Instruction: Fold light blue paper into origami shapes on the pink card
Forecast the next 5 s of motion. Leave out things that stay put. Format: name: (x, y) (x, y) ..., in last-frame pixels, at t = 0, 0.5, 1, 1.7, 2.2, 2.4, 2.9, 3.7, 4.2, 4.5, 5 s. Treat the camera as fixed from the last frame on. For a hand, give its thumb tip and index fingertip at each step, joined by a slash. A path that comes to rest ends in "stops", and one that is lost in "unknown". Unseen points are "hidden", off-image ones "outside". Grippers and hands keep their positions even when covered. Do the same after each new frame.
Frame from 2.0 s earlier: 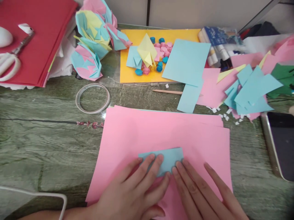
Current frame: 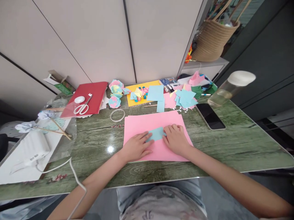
light blue origami paper: (156, 134) (153, 135) (155, 133) (163, 127) (151, 135) (154, 135) (163, 132) (144, 129) (152, 122) stops
left hand: (152, 153)/(153, 142) (146, 157)/(148, 144) (150, 142)/(152, 140) (163, 124)/(162, 126) (150, 130)/(150, 132) (150, 129)/(150, 132) (143, 122)/(141, 126) (144, 120)/(140, 126) (147, 118)/(146, 125) stops
right hand: (165, 136)/(165, 133) (166, 135)/(166, 133) (171, 131)/(166, 131) (165, 124)/(167, 128) (152, 130)/(155, 134) (154, 130)/(157, 133) (163, 126)/(166, 128) (171, 121)/(174, 125) (162, 116)/(158, 118) (159, 118)/(156, 116) (163, 116)/(158, 112)

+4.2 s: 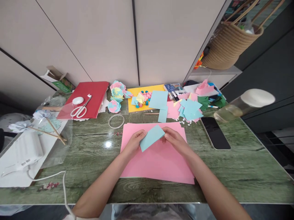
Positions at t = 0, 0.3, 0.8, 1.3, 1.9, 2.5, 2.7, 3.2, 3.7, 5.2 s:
left hand: (148, 132)/(145, 139) (148, 132)/(146, 139) (149, 133)/(146, 140) (148, 132)/(146, 139) (149, 133)/(146, 140) (147, 133)/(147, 132) (146, 135)/(143, 132) (151, 140)/(150, 136) (152, 142)/(151, 138) (154, 144)/(152, 143)
right hand: (164, 134)/(159, 134) (161, 136)/(157, 132) (165, 133)/(160, 127) (167, 132)/(161, 125) (162, 138)/(158, 127) (167, 140)/(160, 138) (169, 135)/(168, 123) (159, 141)/(158, 137) (159, 143)/(158, 140) (155, 144)/(157, 144)

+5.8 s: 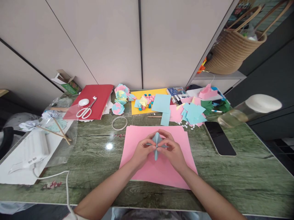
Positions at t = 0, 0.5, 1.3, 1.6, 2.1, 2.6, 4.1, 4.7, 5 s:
light blue origami paper: (157, 145) (154, 148) (153, 146) (157, 146) (158, 145) (159, 144) (156, 139) (155, 142) (156, 142)
left hand: (156, 147)/(155, 147) (158, 146)/(154, 136) (155, 140)/(153, 141) (156, 141)/(154, 143) (155, 142)/(152, 139) (154, 141)/(151, 140) (152, 139)/(152, 136) (154, 141)/(151, 137) (156, 142)/(152, 139)
right hand: (157, 148)/(158, 147) (158, 146)/(158, 145) (157, 145)/(156, 140) (162, 140)/(159, 136) (159, 145)/(159, 132) (159, 144)/(160, 132) (163, 141)/(162, 139) (161, 141)/(159, 135) (157, 143)/(160, 146)

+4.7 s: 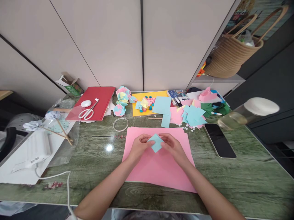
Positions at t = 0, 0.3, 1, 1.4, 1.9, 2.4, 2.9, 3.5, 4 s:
light blue origami paper: (156, 143) (157, 144) (159, 144) (161, 148) (162, 147) (158, 142) (162, 145) (158, 140) (161, 149)
left hand: (155, 142)/(152, 138) (156, 144)/(153, 140) (155, 143)/(152, 141) (156, 143)/(155, 143) (157, 145)/(155, 142) (152, 139)/(150, 136) (158, 145)/(155, 143) (153, 140)/(150, 138) (157, 146)/(157, 144)
right hand: (162, 143)/(160, 136) (158, 145)/(161, 147) (160, 144)/(161, 146) (159, 146)/(162, 148) (159, 146)/(162, 149) (164, 143)/(164, 145) (161, 145)/(162, 148) (165, 139)/(167, 143) (158, 146)/(160, 148)

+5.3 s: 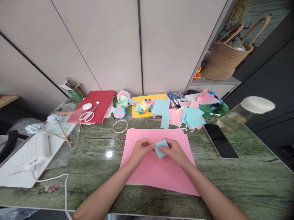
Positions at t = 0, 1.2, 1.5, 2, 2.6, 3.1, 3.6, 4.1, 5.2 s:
light blue origami paper: (161, 149) (154, 138) (156, 140) (157, 145) (158, 151) (158, 149) (157, 148) (158, 148) (160, 146)
left hand: (156, 145)/(155, 147) (148, 138)/(147, 140) (151, 138)/(152, 141) (152, 140)/(151, 138) (155, 145)/(156, 141) (156, 146)/(156, 139) (154, 144)/(155, 138) (157, 146)/(156, 139) (156, 145)/(154, 141)
right hand: (158, 146)/(163, 149) (169, 138)/(168, 141) (164, 138)/(161, 136) (164, 145)/(160, 138) (165, 152)/(162, 153) (163, 149)/(161, 149) (160, 144)/(160, 142) (160, 143)/(159, 140) (159, 144)/(160, 135)

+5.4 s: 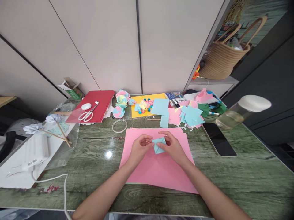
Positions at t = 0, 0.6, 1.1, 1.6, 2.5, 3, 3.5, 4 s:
right hand: (159, 143)/(159, 134) (159, 142)/(159, 134) (161, 140)/(161, 134) (162, 138)/(162, 136) (159, 141)/(164, 147) (160, 140)/(162, 144) (162, 137)/(166, 144) (157, 143)/(157, 146)

